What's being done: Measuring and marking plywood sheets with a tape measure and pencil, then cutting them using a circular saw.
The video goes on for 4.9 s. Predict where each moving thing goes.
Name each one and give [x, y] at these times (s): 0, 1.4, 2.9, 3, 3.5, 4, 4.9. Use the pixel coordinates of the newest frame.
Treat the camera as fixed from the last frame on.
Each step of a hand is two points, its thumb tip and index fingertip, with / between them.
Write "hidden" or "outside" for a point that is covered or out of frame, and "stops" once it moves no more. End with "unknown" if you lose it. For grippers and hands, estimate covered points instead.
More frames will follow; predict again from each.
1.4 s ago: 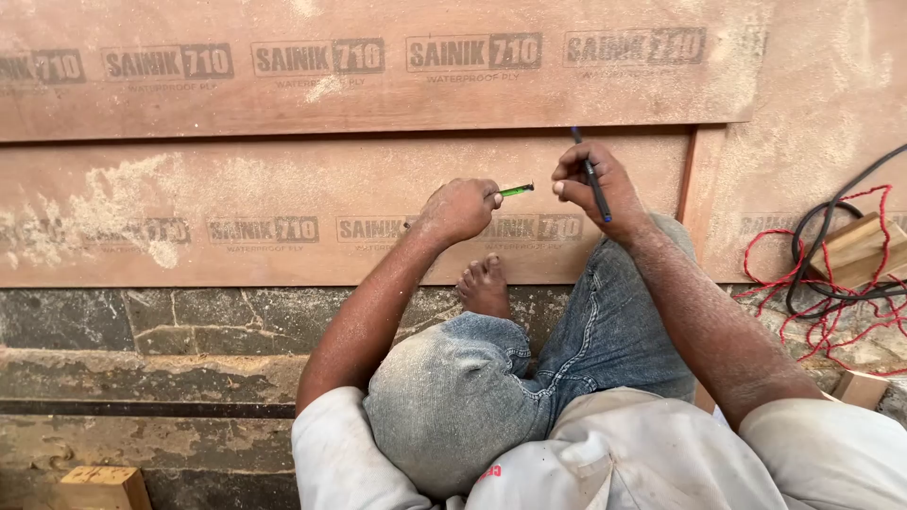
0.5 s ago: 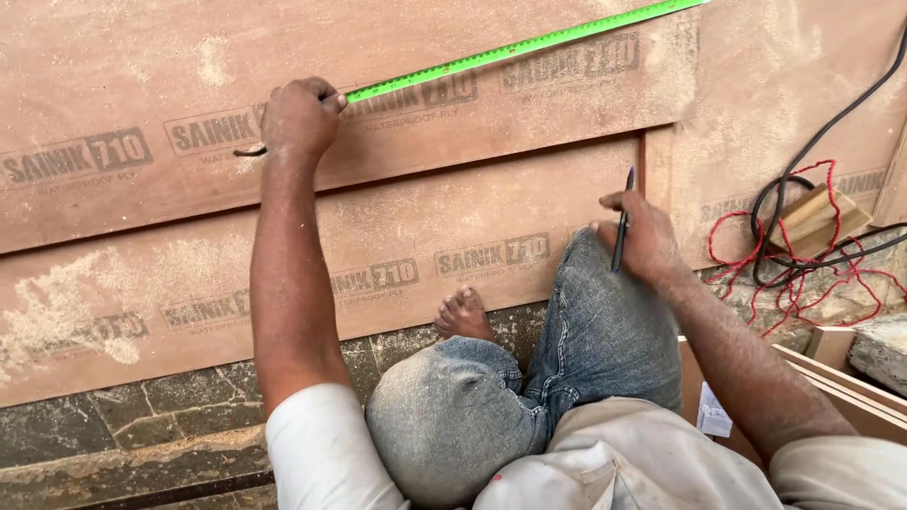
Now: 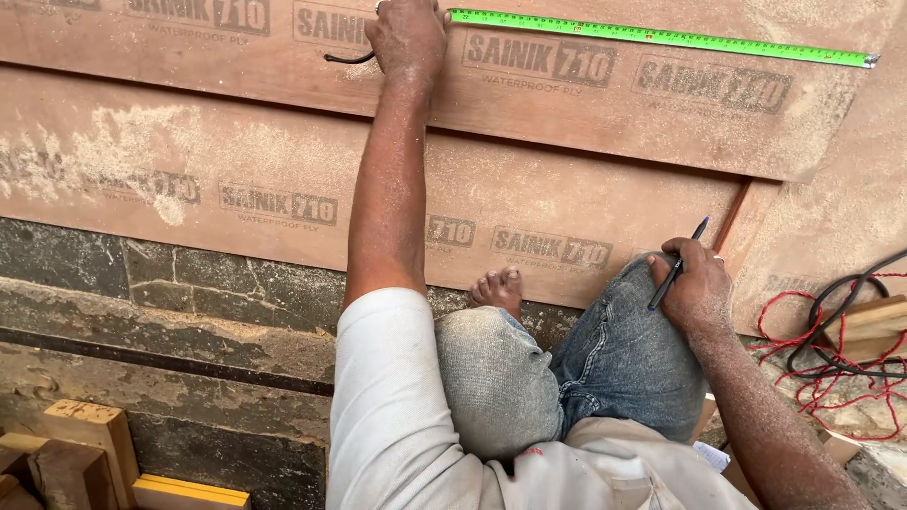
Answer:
tape measure with green blade: [418, 20] [472, 198] [425, 240] stops
left hand: [448, 17]/[431, 18] [493, 201]/[482, 209] [439, 240]/[431, 234] stops

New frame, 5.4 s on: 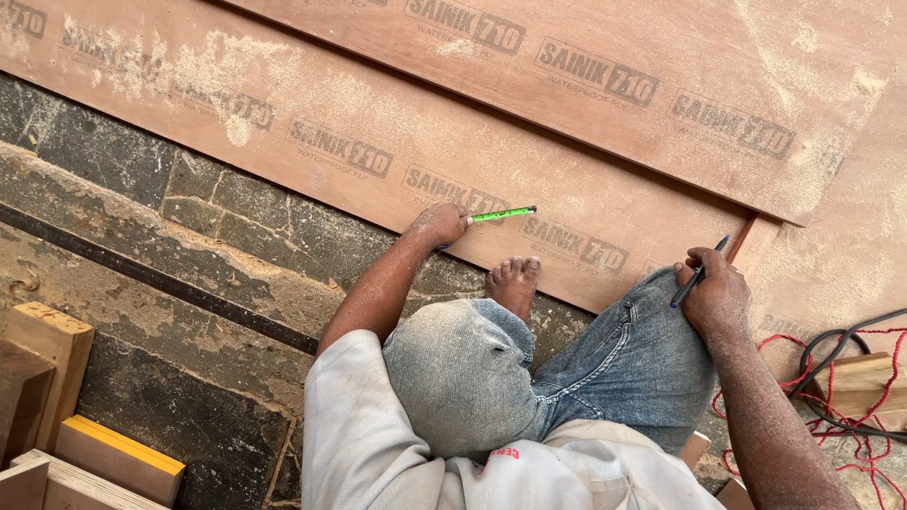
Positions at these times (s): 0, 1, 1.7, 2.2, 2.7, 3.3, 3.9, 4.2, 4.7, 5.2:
tape measure with green blade: [456, 222] [465, 204] [460, 191] [456, 202] [459, 149] [452, 147] [446, 161] stops
black pen with blue end: [699, 271] outside hidden hidden hidden hidden hidden hidden hidden hidden
narrow wooden strip: [757, 246] [757, 246] [757, 246] [757, 246] [757, 246] [736, 245] [732, 250] [726, 252] [729, 254] [705, 261]
large plywood sheet: [595, 78] [595, 78] [595, 78] [595, 78] [595, 78] [595, 78] [595, 78] outside outside outside
left hand: [470, 221]/[462, 217] [477, 212]/[467, 213] [477, 211]/[464, 215] [469, 200]/[459, 201] [478, 159]/[466, 128] [473, 158]/[460, 131] [524, 90]/[497, 98] [519, 82]/[510, 99] [554, 93]/[544, 116] [542, 87]/[547, 107]
right hand: [678, 267]/[694, 256] outside unknown

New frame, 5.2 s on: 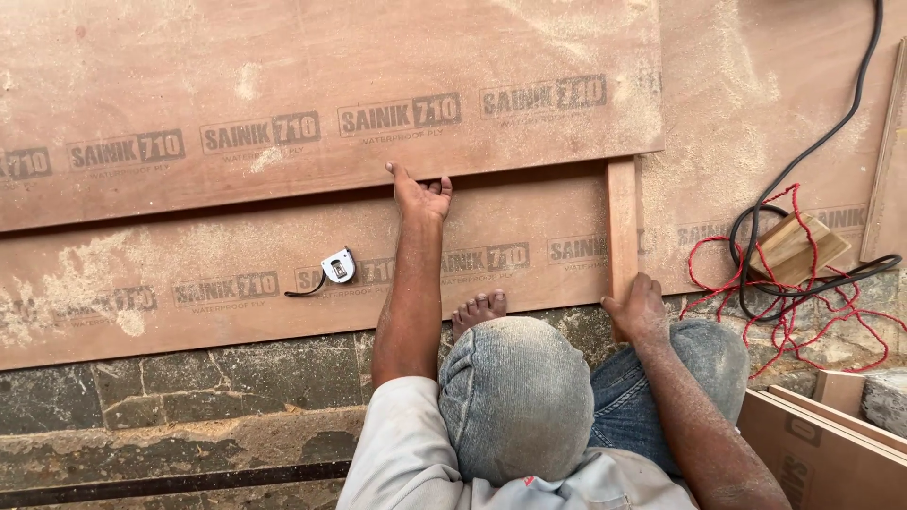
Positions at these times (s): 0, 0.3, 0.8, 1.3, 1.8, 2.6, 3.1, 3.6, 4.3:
narrow wooden strip: [622, 238] [600, 246] [571, 244] [547, 261] [547, 261] [552, 243] [464, 235] [408, 238] [405, 239]
large plywood sheet: [333, 92] [341, 101] [343, 112] [328, 98] [311, 117] [380, 99] [393, 116] stops
left hand: [388, 163]/[409, 169] [393, 172]/[413, 179] [395, 167]/[414, 174] [404, 169]/[423, 177] [470, 231]/[459, 245] [568, 277]/[534, 270] [477, 267]/[451, 263] [425, 269]/[397, 269] [428, 263]/[397, 273]
right hand: [608, 304]/[638, 285] [581, 318]/[612, 301] [551, 314]/[582, 292] [550, 283]/[577, 253] [658, 180]/[650, 183] [727, 141]/[677, 136] [725, 130]/[696, 128] [727, 133]/[694, 132] [734, 134]/[696, 132]

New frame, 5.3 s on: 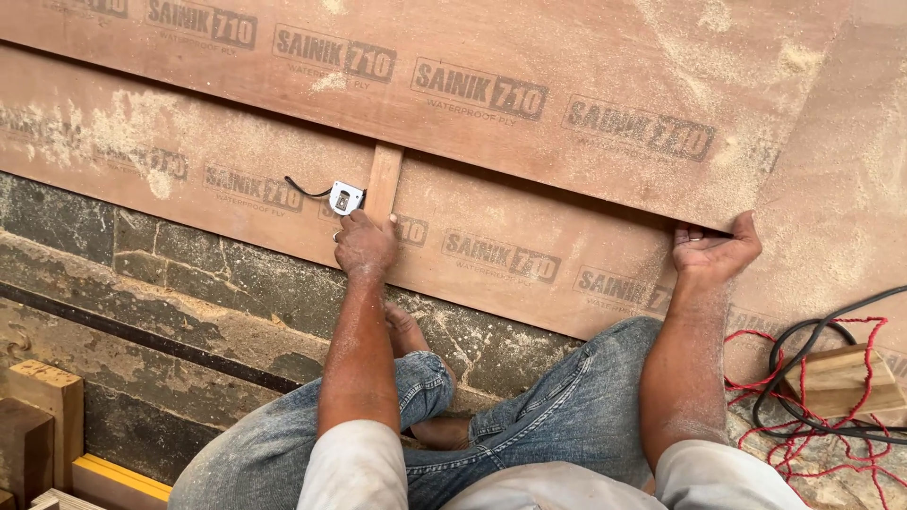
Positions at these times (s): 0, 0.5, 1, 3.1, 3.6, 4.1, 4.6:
tape measure with green blade: [344, 198] [346, 198] [261, 126] [371, 116] [367, 132] stops
black pen with blue end: hidden hidden hidden hidden [490, 197] [472, 169] [481, 168]
narrow wooden strip: [381, 188] [374, 237] stops
large plywood sheet: [446, 78] [427, 72] [321, 109] stops
left hand: [388, 218]/[354, 218] [366, 197]/[337, 185] [249, 92]/[273, 119] [391, 119]/[386, 118] [390, 133]/[380, 128] stops
right hand: [748, 213]/[734, 203] [750, 218]/[733, 218] [717, 232]/[736, 236] [733, 269]/[716, 278] [461, 184]/[459, 179] [448, 158]/[448, 153] [456, 162]/[453, 159]

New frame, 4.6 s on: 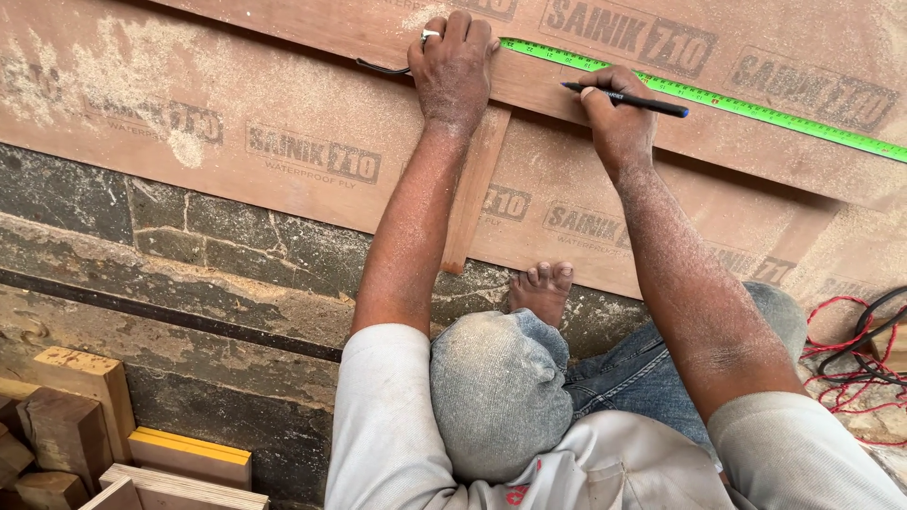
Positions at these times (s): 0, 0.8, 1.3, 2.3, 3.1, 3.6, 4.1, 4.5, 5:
tape measure with green blade: [459, 41] [595, 216] outside outside [741, 105] [722, 90] [709, 85] stops
black pen with blue end: [625, 99] [810, 229] outside hidden [746, 91] [732, 73] [717, 68] stops
left hand: [493, 44]/[480, 35] [595, 191]/[590, 196] [270, 84]/[288, 84] [304, 11]/[304, 12] [343, 17]/[344, 11] [371, 62]/[368, 56] [389, 70]/[386, 64] [394, 71]/[392, 65] [472, 93]/[466, 83]
right hand: [591, 92]/[584, 86] [585, 221]/[598, 207] [876, 291]/[888, 293] unknown

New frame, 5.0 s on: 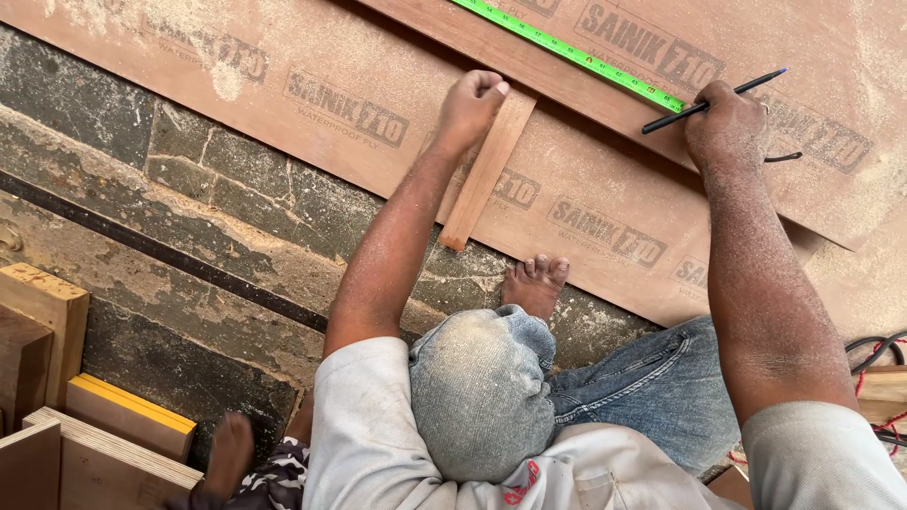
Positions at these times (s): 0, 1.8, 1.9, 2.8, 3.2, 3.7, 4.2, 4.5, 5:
tape measure with green blade: [704, 115] hidden hidden [572, 152] [588, 171] [585, 173] [586, 167] [580, 159] [520, 113]
black pen with blue end: [713, 102] [644, 474] [638, 475] [652, 483] [670, 492] [648, 455] [636, 443] [641, 442] [720, 450]
small rectangular plywood offcut: hidden [672, 473] [666, 466] [663, 460] [688, 466] [664, 444] [657, 433] [659, 432] [669, 452]
right hand: [694, 106]/[703, 104] [650, 471]/[649, 469] [642, 470]/[636, 473] [623, 477]/[657, 492] [643, 477]/[667, 493] [622, 451]/[647, 467] [609, 447]/[641, 462] [610, 448]/[648, 469] [702, 433]/[692, 441]

